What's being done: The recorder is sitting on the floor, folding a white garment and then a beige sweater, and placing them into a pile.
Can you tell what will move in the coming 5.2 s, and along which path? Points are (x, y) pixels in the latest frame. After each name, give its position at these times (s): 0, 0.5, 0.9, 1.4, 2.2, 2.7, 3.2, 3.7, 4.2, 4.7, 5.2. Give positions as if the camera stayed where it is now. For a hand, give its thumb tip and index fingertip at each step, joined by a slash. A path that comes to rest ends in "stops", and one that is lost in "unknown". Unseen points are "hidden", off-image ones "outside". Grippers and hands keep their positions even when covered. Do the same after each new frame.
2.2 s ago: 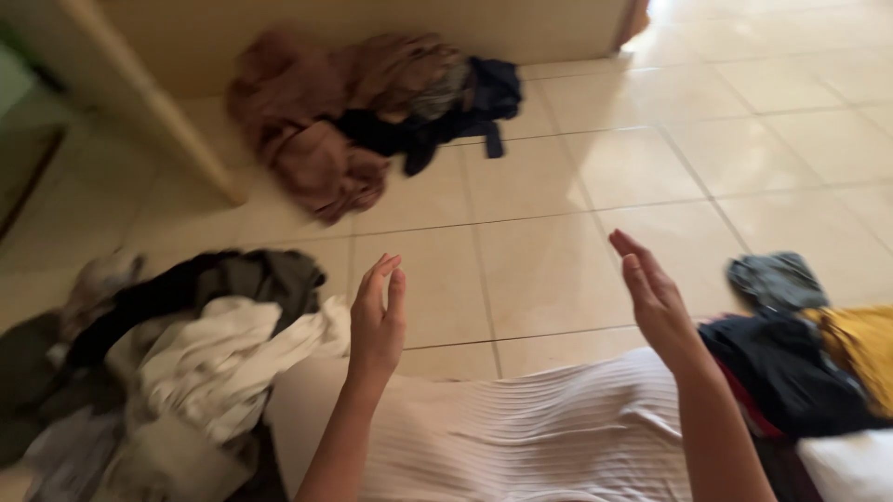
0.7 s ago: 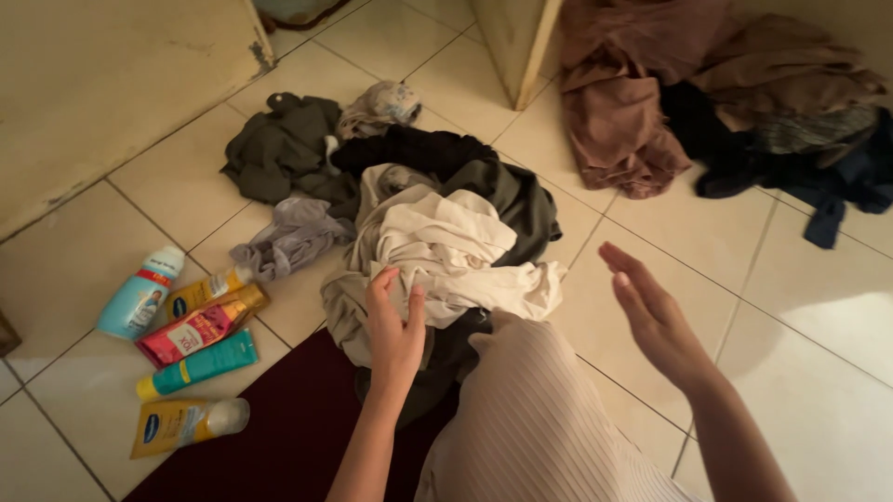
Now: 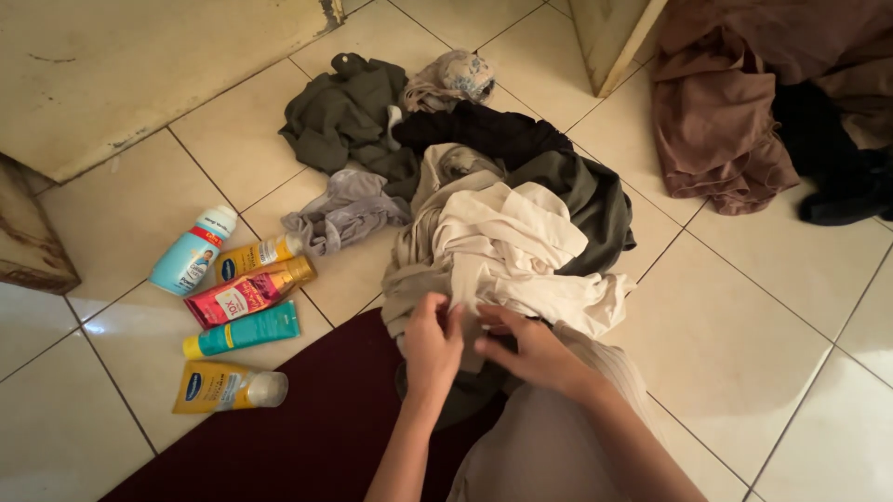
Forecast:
beige knit sweater: (426, 290) (543, 255) (684, 252) (780, 238) outside outside (826, 492) (821, 481) (785, 500) outside (734, 492)
left hand: (459, 306)/(447, 305) (568, 336)/(531, 262) (561, 264)/(528, 210) (610, 87)/(583, 29) unknown
right hand: (482, 340)/(481, 305) (557, 306)/(558, 272) (821, 339)/(822, 267) outside outside outside outside outside outside outside outside

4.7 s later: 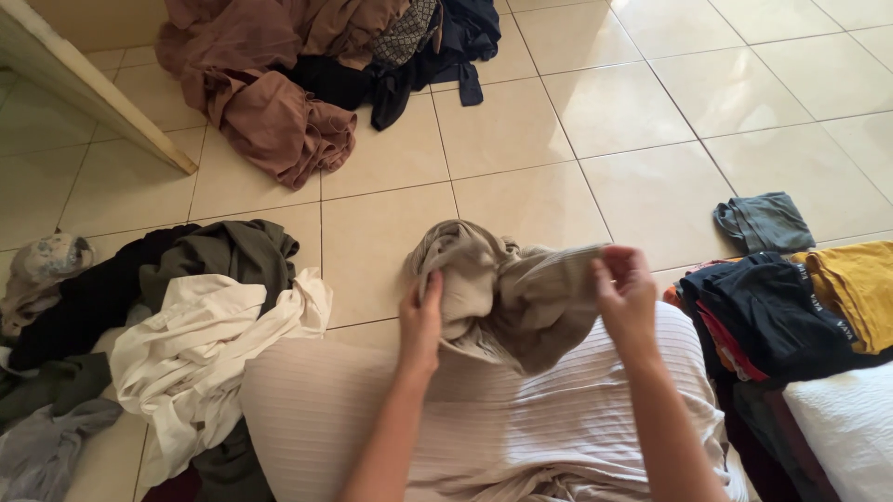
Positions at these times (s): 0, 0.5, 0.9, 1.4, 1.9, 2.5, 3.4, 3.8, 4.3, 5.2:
beige knit sweater: (505, 293) (494, 310) (497, 300) (487, 309) (496, 316) (489, 327) (530, 160) (497, 241) (486, 267) (490, 277)
left hand: (436, 273)/(445, 272) (431, 278)/(452, 276) (406, 309)/(409, 296) (475, 312)/(479, 296) (468, 306)/(476, 287) (456, 307)/(449, 279) (468, 143)/(443, 95) (443, 186)/(462, 189) (447, 272)/(458, 261) (465, 249)/(473, 244)
right hand: (597, 259)/(602, 250) (544, 302)/(547, 278) (611, 281)/(595, 267) (498, 319)/(499, 294) (518, 295)/(513, 302) (505, 325)/(503, 317) (582, 90)/(574, 99) (529, 197)/(528, 193) (524, 218)/(499, 223) (518, 248)/(510, 241)

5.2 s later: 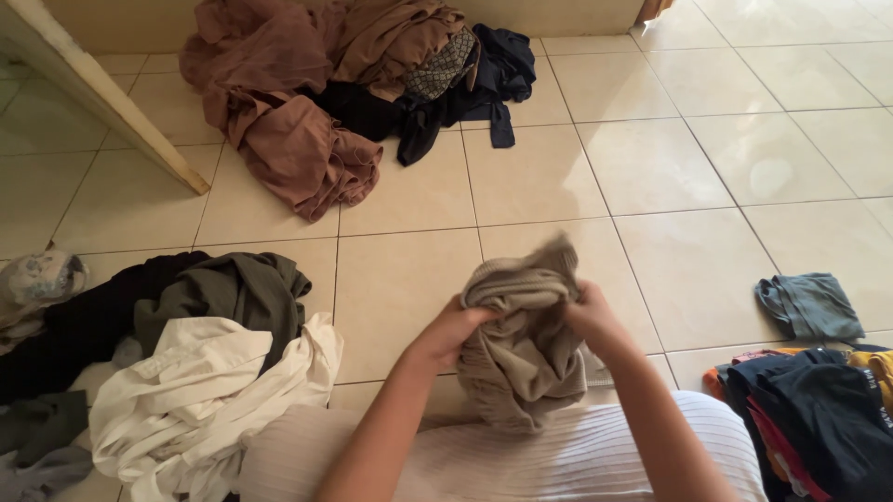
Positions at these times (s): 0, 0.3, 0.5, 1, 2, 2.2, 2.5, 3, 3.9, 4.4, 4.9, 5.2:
left hand: (504, 308)/(510, 300) (508, 317)/(493, 289) (483, 295)/(469, 280) (484, 297)/(485, 287) (481, 313)/(478, 305) (485, 309)/(489, 300) (509, 332)/(504, 320) (508, 332)/(496, 310) (496, 320)/(484, 304) (513, 337)/(512, 328) (527, 349)/(525, 326) (505, 331)/(498, 299)
right hand: (552, 304)/(543, 295) (558, 298)/(545, 292) (519, 322)/(523, 309) (530, 308)/(524, 298) (522, 315)/(521, 305) (520, 325)/(538, 299) (539, 303)/(537, 302) (532, 303)/(534, 292) (520, 311)/(523, 299) (527, 305)/(536, 292) (539, 309)/(537, 305) (522, 327)/(545, 307)

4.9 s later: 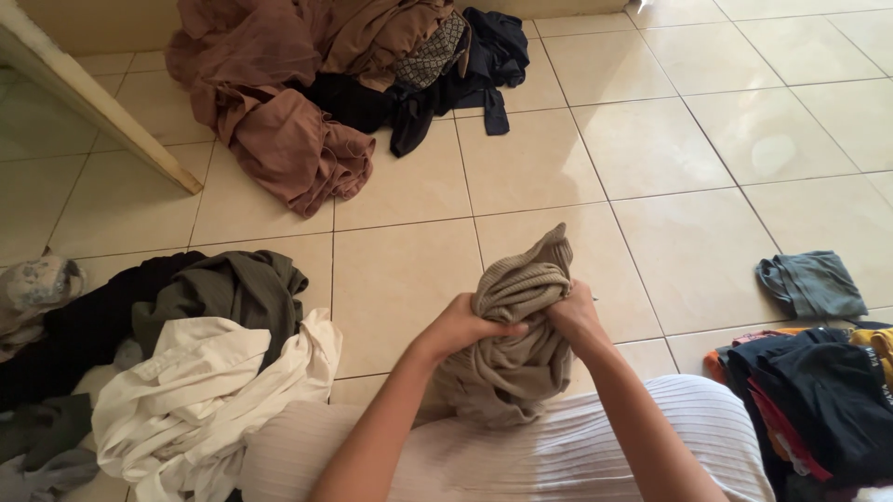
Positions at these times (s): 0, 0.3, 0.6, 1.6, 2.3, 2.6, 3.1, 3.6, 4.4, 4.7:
beige knit sweater: (516, 328) (513, 333) (514, 336) (510, 334) (528, 324) (534, 324) (519, 322) (521, 324) (511, 314) (507, 316)
left hand: (520, 332)/(518, 310) (498, 316)/(491, 284) (513, 322)/(493, 291) (489, 294)/(467, 268) (503, 291)/(483, 307) (497, 310)/(497, 313) (458, 268)/(459, 268) (480, 285)/(494, 288) (475, 265)/(474, 277) (451, 256)/(469, 260)
right hand: (532, 292)/(530, 289) (516, 311)/(539, 291) (520, 297)/(529, 285) (517, 327)/(503, 308) (544, 301)/(515, 296) (544, 303)/(522, 296) (546, 294)/(552, 283) (549, 290)/(524, 288) (536, 275)/(550, 287) (551, 276)/(543, 282)

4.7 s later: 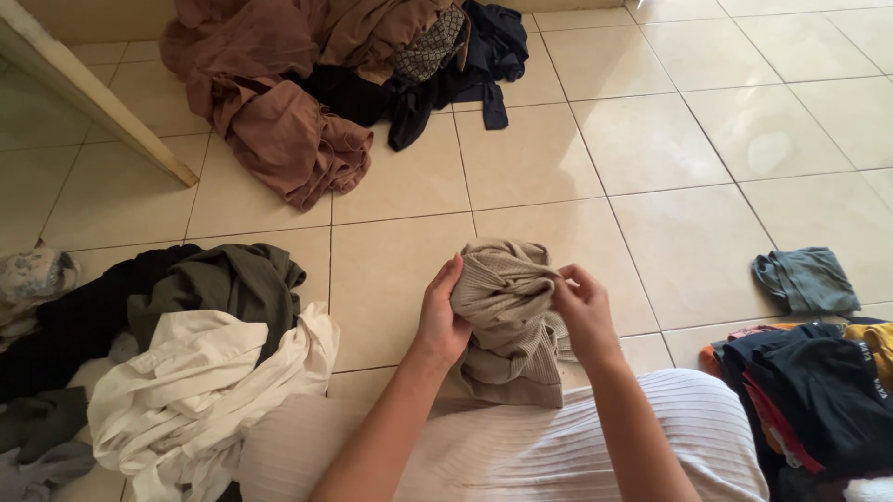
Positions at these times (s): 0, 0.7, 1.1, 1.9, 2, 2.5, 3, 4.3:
beige knit sweater: (508, 315) (520, 324) (515, 314) (517, 324) (512, 320) (526, 323) (518, 309) (516, 312)
left hand: (453, 254)/(471, 258) (508, 275)/(491, 283) (449, 253)/(449, 269) (454, 264)/(468, 265) (443, 256)/(455, 260) (490, 277)/(489, 287) (449, 265)/(446, 259) (441, 264)/(471, 269)
right hand: (552, 276)/(545, 282) (549, 275)/(575, 259) (590, 273)/(585, 281) (520, 298)/(521, 294) (523, 289)/(525, 282) (609, 276)/(595, 277) (613, 270)/(595, 270) (594, 252)/(569, 245)

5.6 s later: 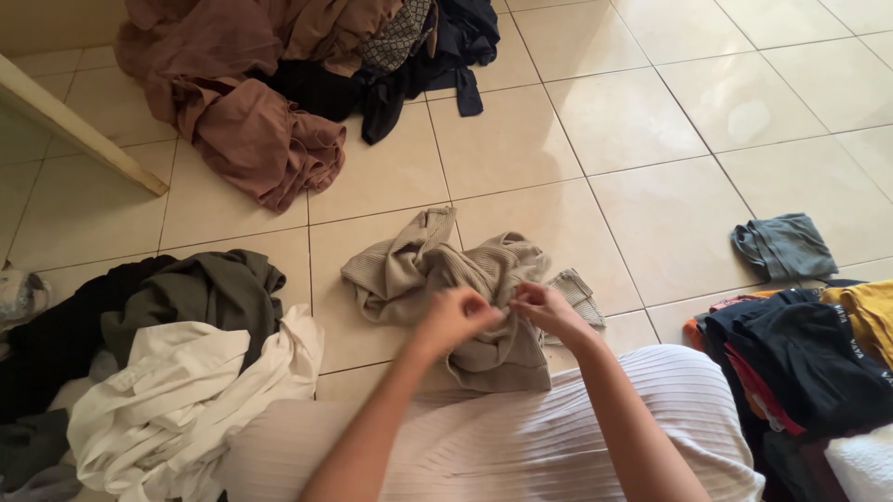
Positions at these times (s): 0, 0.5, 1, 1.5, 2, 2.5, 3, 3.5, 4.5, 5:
beige knit sweater: (474, 293) (473, 290) (493, 290) (490, 286) (493, 291) (497, 289) (484, 314) (477, 317) (476, 319) (504, 301)
left hand: (492, 307)/(489, 304) (476, 274)/(473, 272) (452, 251)/(439, 283) (487, 262)/(471, 269) (506, 293)/(497, 276) (413, 248)/(424, 262) (492, 295)/(452, 282) (451, 260)/(456, 264) (440, 252)/(442, 261) (495, 323)/(487, 316)
right hand: (510, 306)/(512, 306) (510, 307)/(508, 303) (568, 241)/(574, 238) (558, 255)/(543, 250) (556, 255)/(530, 253) (595, 245)/(587, 253) (527, 287)/(515, 285) (518, 321)/(529, 271) (522, 317)/(517, 307) (582, 247)/(573, 261)

